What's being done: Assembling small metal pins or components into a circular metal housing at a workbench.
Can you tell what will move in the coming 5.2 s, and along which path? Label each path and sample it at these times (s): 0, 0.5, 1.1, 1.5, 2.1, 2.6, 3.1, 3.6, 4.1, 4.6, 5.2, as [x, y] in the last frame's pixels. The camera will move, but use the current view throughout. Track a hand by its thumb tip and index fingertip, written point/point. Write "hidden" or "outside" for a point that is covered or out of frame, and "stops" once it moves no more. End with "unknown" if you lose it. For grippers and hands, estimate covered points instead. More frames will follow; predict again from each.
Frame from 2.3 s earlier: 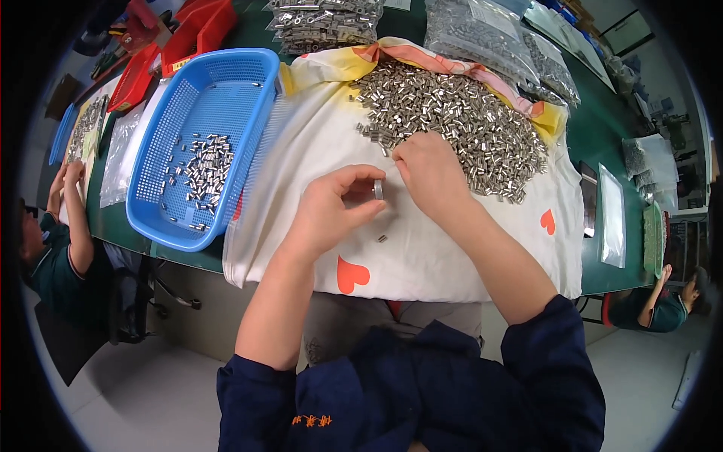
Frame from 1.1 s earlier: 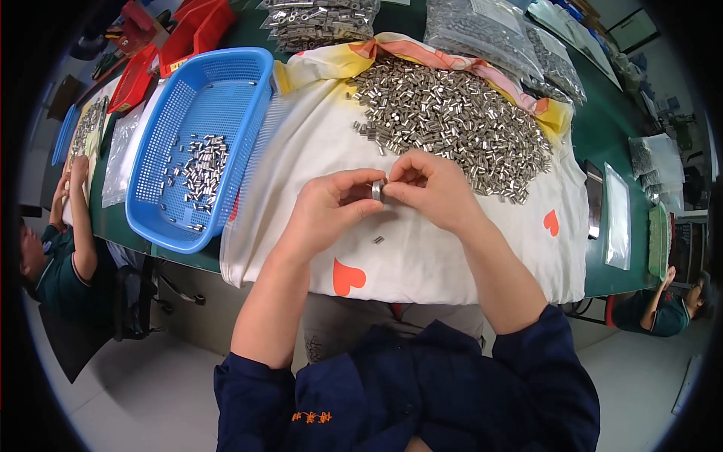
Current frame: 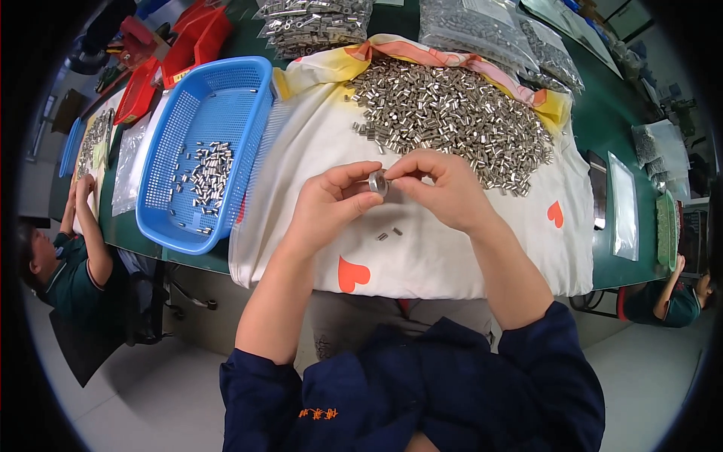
round metal ring housing: [377, 183] [375, 181] [373, 182] [369, 185] [368, 188] [366, 186] [365, 189] [364, 187] [363, 184] [362, 185] [367, 197]
small metal pin: [386, 179] [383, 182] [380, 183] [378, 185] [376, 186] [375, 188] [375, 184] [375, 181] hidden hidden [376, 195]
right hand: [398, 182]/[392, 176] [394, 185]/[390, 178] [393, 183]/[391, 178] [390, 188]/[388, 184] [388, 189]/[391, 189] [387, 189]/[383, 182] [385, 189]/[387, 191] [384, 185]/[379, 180] [382, 186]/[386, 182] [382, 189]/[386, 190] [381, 197]/[380, 192]

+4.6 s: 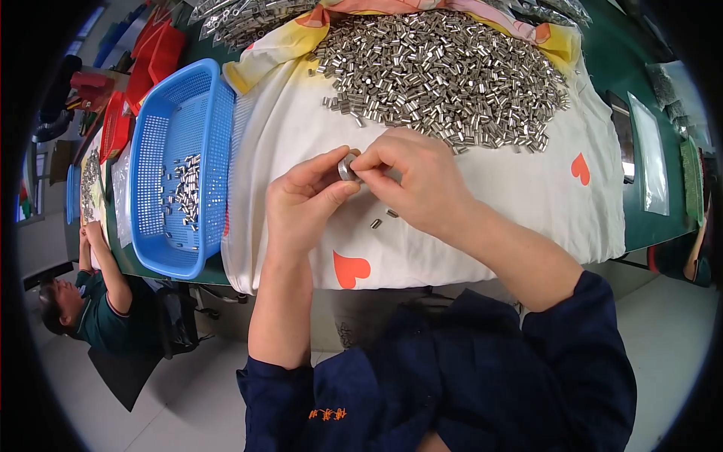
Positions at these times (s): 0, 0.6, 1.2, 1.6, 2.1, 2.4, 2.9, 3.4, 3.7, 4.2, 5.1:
round metal ring housing: [348, 167] [357, 179] [359, 177] [367, 177] [387, 193] [370, 169] [359, 164] [363, 169] [379, 188] [371, 183] [362, 173]
small metal pin: hidden [364, 177] hidden hidden hidden [351, 214] [351, 214] [351, 214] hidden hidden hidden
small metal pin: hidden hidden hidden hidden [407, 129] [401, 133] [364, 166] hidden hidden hidden hidden
small metal pin: hidden hidden hidden hidden hidden hidden hidden hidden [398, 133] [387, 138] [369, 176]
left hand: [352, 186]/[345, 147] [357, 196]/[353, 159] [363, 194]/[359, 157] [370, 194]/[370, 156] [384, 212]/[395, 178] [370, 188]/[371, 152] [361, 181]/[358, 146] [367, 184]/[364, 151] [373, 208]/[374, 173] [373, 203]/[372, 169] [364, 188]/[363, 154]
right hand: [368, 171]/[373, 170] [371, 178]/[369, 172] [372, 177]/[374, 173] [380, 162]/[381, 149] [420, 132]/[424, 132] [407, 135]/[409, 133] [377, 164]/[377, 161] [381, 164]/[377, 151] [409, 132]/[408, 124] [397, 144]/[394, 137] [380, 177]/[377, 170]

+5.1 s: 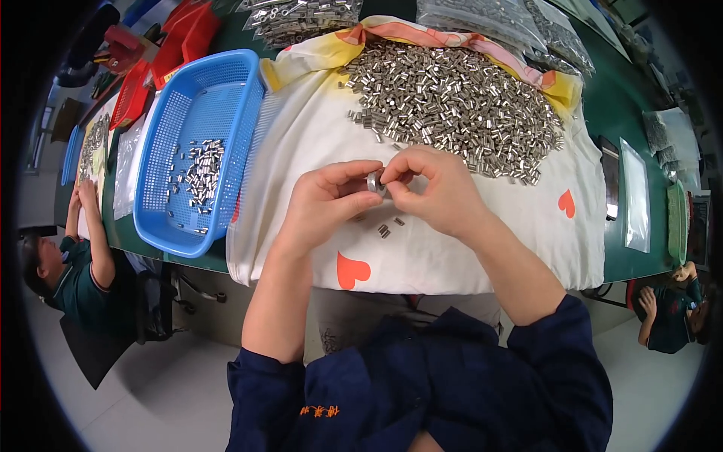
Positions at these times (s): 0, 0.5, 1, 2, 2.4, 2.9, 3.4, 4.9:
right hand: [392, 188]/[390, 181] [408, 160]/[409, 153] [403, 158]/[403, 153] [393, 183]/[395, 175] [421, 158]/[414, 151] [403, 170]/[396, 164] [388, 182]/[387, 173] [391, 183]/[390, 174]

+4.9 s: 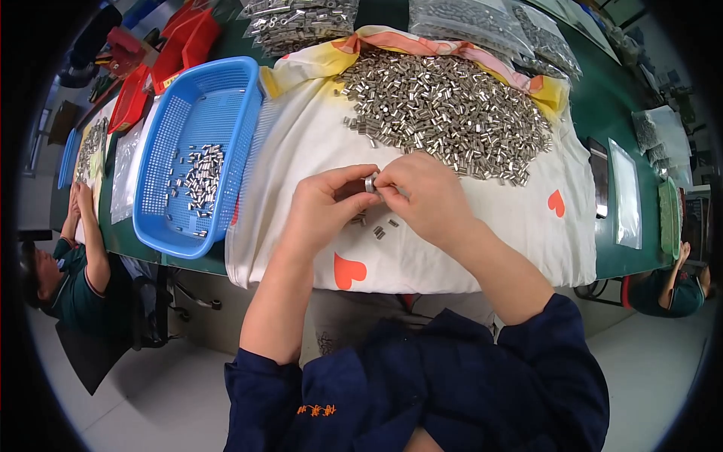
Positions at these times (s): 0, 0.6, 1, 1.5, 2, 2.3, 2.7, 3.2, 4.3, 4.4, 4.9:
round metal ring housing: [371, 183] [383, 198] [382, 194] [368, 178] [370, 180] [377, 187] [377, 189] [373, 184] [365, 184] stops
left hand: [371, 198]/[371, 170] [384, 214]/[386, 184] [381, 208]/[384, 180] [369, 190]/[370, 162] [373, 195]/[373, 166] [376, 200]/[378, 173] [375, 203]/[378, 176] [373, 197]/[377, 171] [367, 197]/[368, 168] stops
right hand: [383, 187]/[382, 178] [380, 143]/[385, 140] [386, 152]/[386, 149] [385, 177]/[381, 171] [388, 182]/[387, 176] [417, 147]/[416, 140] [407, 164]/[406, 158] [405, 167]/[409, 165] [384, 191]/[382, 185] stops

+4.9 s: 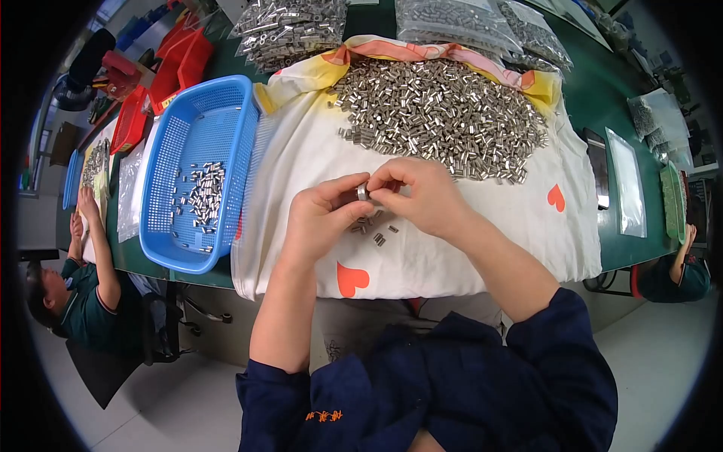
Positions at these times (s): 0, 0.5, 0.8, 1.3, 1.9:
round metal ring housing: [363, 192] [376, 205] [379, 201] [375, 191] [376, 190]
small metal pin: hidden hidden [406, 167] [385, 187] [380, 192]
left hand: [369, 205]/[368, 177] [374, 219]/[376, 190] [379, 217]/[380, 190] [376, 206]/[375, 178] [377, 204]/[375, 178]
right hand: [380, 197]/[382, 190] [418, 163]/[417, 157] [413, 168]/[412, 165] [396, 187]/[395, 181] [388, 195]/[388, 185]

